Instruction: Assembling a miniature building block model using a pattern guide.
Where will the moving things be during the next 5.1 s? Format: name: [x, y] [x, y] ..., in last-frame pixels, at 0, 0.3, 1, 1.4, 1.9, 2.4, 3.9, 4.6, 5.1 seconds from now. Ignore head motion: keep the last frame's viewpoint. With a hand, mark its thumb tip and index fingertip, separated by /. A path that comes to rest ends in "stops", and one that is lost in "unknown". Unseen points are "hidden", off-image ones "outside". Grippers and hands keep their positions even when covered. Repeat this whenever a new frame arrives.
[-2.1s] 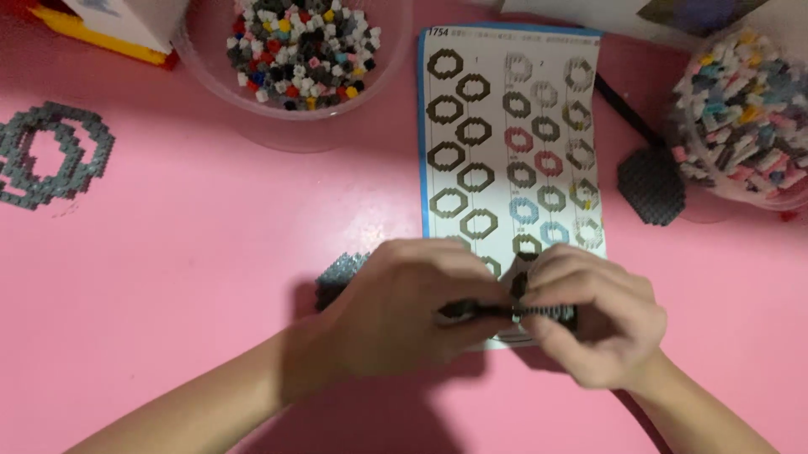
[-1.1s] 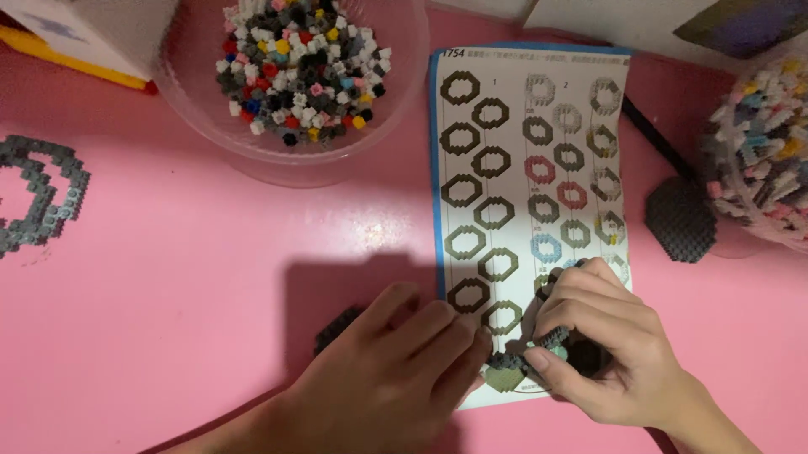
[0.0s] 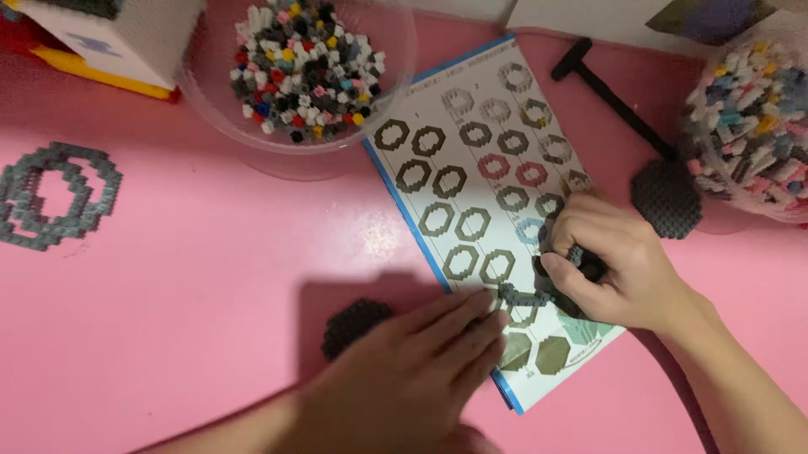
printed pattern guide sheet: [492, 221] [490, 224] [498, 220] [448, 212] [425, 204] stops
clear bowl of tiny multicolored blocks: [303, 69] [299, 43] [354, 13] [261, 127] [320, 145] [326, 160] stops
curved gray block assembly: [537, 298] [524, 271] [477, 297] [444, 311] [523, 303] [539, 341] [503, 332] [509, 323] [506, 320]
left hand: [499, 424]/[496, 327] [370, 160]/[324, 125] [326, 82]/[334, 116] [237, 259]/[269, 283] [317, 235]/[317, 253] [487, 380]/[450, 355] [448, 343]/[443, 332] [444, 364]/[462, 331] [455, 355]/[452, 339]
right hand: [542, 251]/[568, 264] [544, 243]/[562, 256] [488, 262]/[510, 271] [436, 275]/[465, 270] [530, 262]/[557, 269] [546, 350]/[567, 318] [519, 356]/[536, 292] [497, 343]/[521, 270] [483, 346]/[518, 271]

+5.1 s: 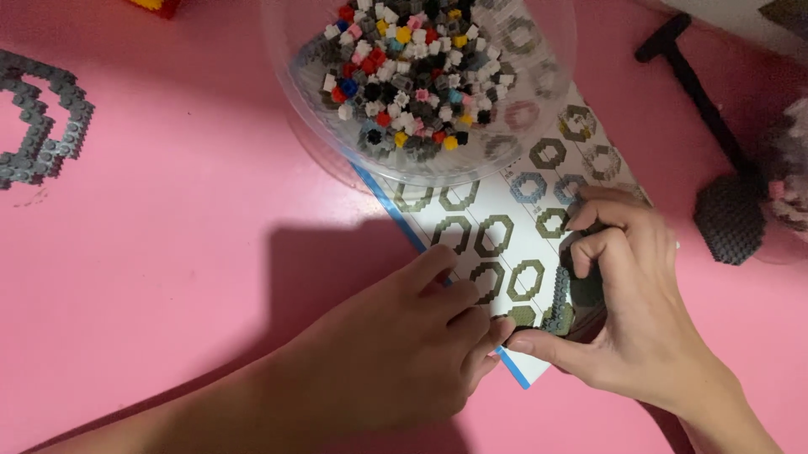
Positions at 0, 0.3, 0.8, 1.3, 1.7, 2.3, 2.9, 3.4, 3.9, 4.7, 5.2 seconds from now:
curved gray block assembly: [555, 323] [554, 331] [555, 330] [555, 329] [552, 326] [550, 327] [551, 331] [549, 335] [547, 315] [553, 324] [542, 351]
left hand: [490, 343]/[488, 324] [499, 352]/[494, 322] [490, 342]/[504, 319] [494, 341]/[501, 323] [485, 344]/[499, 322] [475, 354]/[505, 321] [491, 340]/[499, 319] [488, 321]/[494, 316] [489, 306]/[479, 321] [488, 303]/[468, 320] [500, 319]/[478, 326]
right hand: [512, 343]/[582, 274] [559, 376]/[589, 283] [582, 374]/[537, 353] [589, 354]/[549, 341] [585, 347]/[548, 337] [599, 354]/[558, 342] [551, 352]/[573, 263] [556, 347]/[557, 279] [580, 321]/[587, 336] [581, 335]/[570, 330] [554, 370]/[556, 354]

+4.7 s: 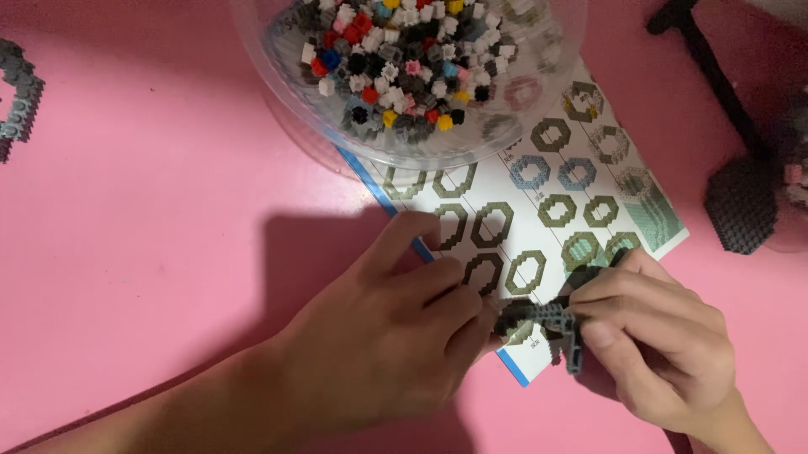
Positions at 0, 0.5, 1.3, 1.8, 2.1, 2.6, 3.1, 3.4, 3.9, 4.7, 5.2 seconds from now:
curved gray block assembly: [558, 319] [546, 349] [545, 364] [541, 362] [541, 363] [541, 363] [543, 356] [534, 343] [529, 333] [544, 309] [568, 329]
left hand: [489, 298]/[466, 316] [502, 316]/[477, 322] [496, 357]/[477, 348] [493, 331]/[466, 338] [480, 327]/[484, 328] [484, 328]/[487, 327] [485, 328]/[488, 334] [482, 336]/[472, 347] [499, 334]/[453, 335] [486, 312]/[469, 301] [461, 335]/[483, 316]
right hand: [588, 330]/[575, 324] [559, 369]/[560, 350] [566, 335]/[565, 320] [556, 326]/[553, 315] [549, 328]/[551, 300] [556, 318]/[555, 304] [560, 318]/[559, 293] [586, 294]/[574, 275] [515, 356]/[573, 282] [558, 399]/[584, 378] [617, 384]/[620, 408]

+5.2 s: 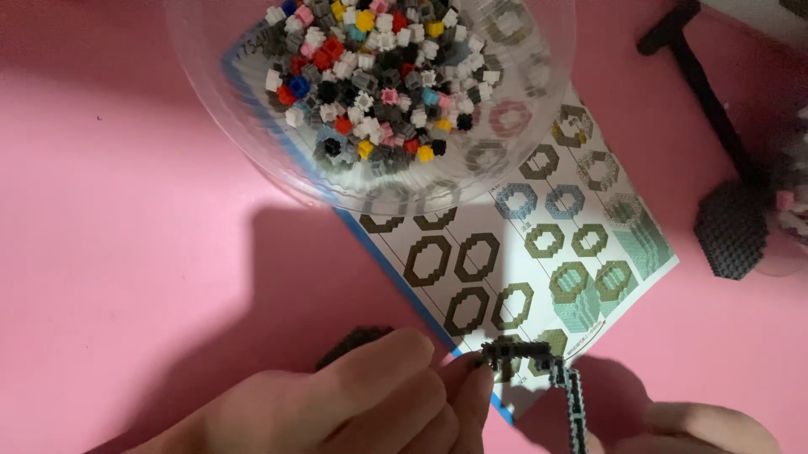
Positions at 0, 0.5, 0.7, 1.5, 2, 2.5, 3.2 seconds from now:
curved gray block assembly: [558, 366] [531, 386] [544, 370] [528, 375] [515, 382] [511, 390] [528, 382]
left hand: [445, 385]/[468, 367] [462, 385]/[475, 374] [476, 378]/[487, 358] [480, 364]/[433, 369] [506, 409]/[473, 304] [503, 420]/[482, 290] [486, 395]/[498, 295]
right hand: [609, 417]/[612, 442] [554, 424]/[590, 421] [568, 374]/[572, 350] [540, 364]/[550, 332] [536, 364]/[541, 341] [533, 365]/[537, 341] [530, 349]/[572, 351]

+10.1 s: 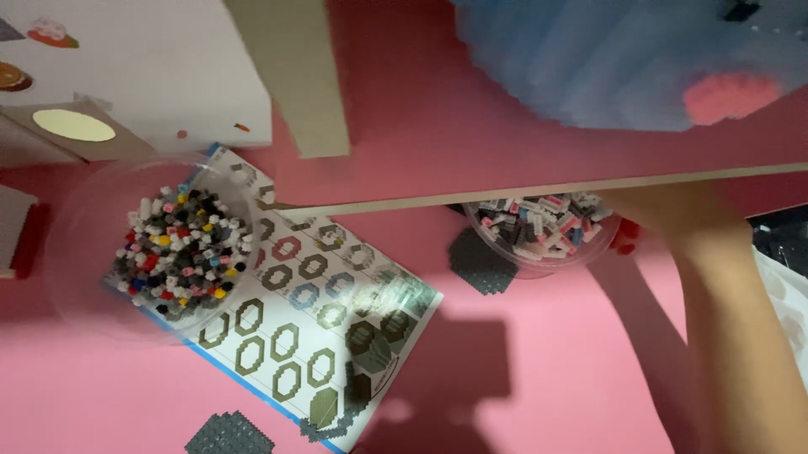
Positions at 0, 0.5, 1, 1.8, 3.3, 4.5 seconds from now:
small gray brick: hidden hidden [387, 340] [307, 342] hidden hidden

